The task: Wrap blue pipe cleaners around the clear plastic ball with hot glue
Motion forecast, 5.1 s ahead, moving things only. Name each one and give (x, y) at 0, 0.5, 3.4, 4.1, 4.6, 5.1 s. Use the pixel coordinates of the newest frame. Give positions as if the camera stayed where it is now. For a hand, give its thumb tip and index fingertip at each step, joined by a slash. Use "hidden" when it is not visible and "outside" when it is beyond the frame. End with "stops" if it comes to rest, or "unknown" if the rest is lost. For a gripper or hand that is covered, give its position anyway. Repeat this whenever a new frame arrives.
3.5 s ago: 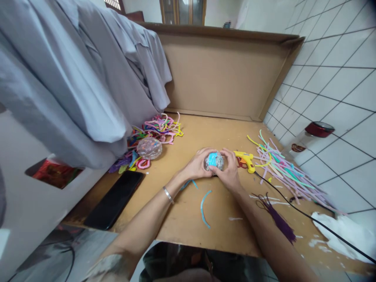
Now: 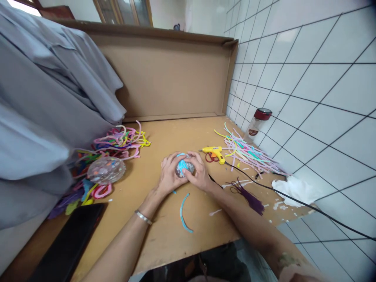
long blue pipe cleaner: hidden hidden (261, 128) (196, 168) (194, 170) (193, 170)
right hand: (184, 171)/(183, 162) (183, 168)/(182, 163) (260, 125)/(262, 123) (195, 156)/(196, 154) (196, 158)/(198, 157) (194, 160)/(197, 160)

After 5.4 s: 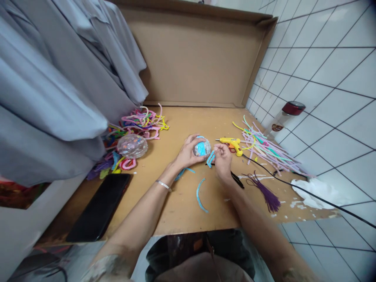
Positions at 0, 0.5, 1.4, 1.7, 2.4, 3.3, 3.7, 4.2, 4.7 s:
clear plastic ball partly wrapped in blue: (202, 148) (201, 147) (195, 145) stops
long blue pipe cleaner: (210, 158) (211, 158) (207, 148) (206, 143) (207, 154) (218, 151) (217, 158) (209, 164) (207, 165)
left hand: (206, 157)/(206, 141) (205, 156)/(201, 135) (207, 150)/(204, 156) (202, 143)/(201, 149) (207, 150)/(203, 156) (210, 159)/(205, 171) (200, 147)/(202, 142) (207, 149)/(205, 154) (202, 144)/(201, 149)
right hand: (214, 147)/(215, 148) (214, 145)/(216, 147) (211, 146)/(209, 149) (209, 147)/(211, 151) (205, 153)/(213, 161) (229, 137)/(230, 143) (219, 144)/(217, 148) (206, 152)/(204, 157) (203, 151)/(204, 145)

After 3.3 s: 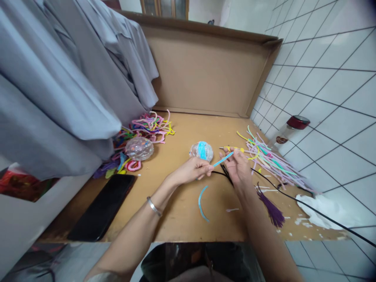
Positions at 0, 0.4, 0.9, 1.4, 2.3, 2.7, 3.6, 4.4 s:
long blue pipe cleaner: (223, 160) (222, 166) (214, 172) (211, 173) (227, 155) (228, 152) (227, 145) (224, 149)
left hand: (214, 167)/(208, 179) (206, 154)/(208, 149) (212, 157)/(210, 162) (208, 152)/(206, 156) (206, 142)/(204, 146) (209, 148)/(207, 151) (206, 147)/(204, 151) (206, 149)/(208, 151)
right hand: (234, 147)/(234, 152) (225, 153)/(222, 156) (211, 159)/(209, 164) (209, 159)/(209, 153) (211, 144)/(209, 146) stops

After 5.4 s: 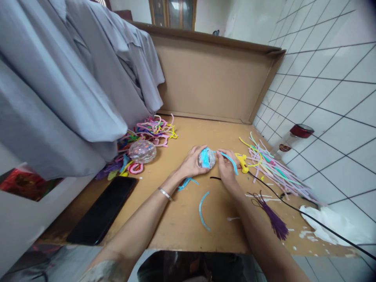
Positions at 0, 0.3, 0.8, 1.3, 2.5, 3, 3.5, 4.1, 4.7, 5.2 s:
long blue pipe cleaner: (231, 161) (222, 172) (209, 184) stops
yellow hot glue gun: (241, 160) (241, 160) (237, 158) (244, 148) (229, 151) stops
right hand: (219, 152)/(217, 153) (218, 161)/(213, 161) (235, 159)/(244, 160) (239, 154)/(248, 156) (230, 158)/(234, 158) stops

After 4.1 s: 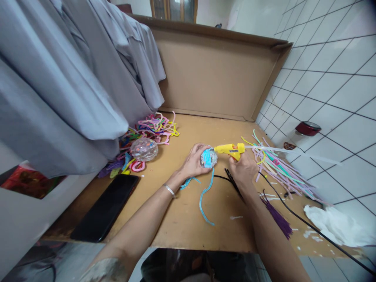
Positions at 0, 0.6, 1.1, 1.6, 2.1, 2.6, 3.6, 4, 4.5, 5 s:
yellow hot glue gun: (231, 149) (231, 149) (233, 149) (232, 149) (233, 149) (233, 149) (233, 149) (234, 149) (233, 149) (239, 153)

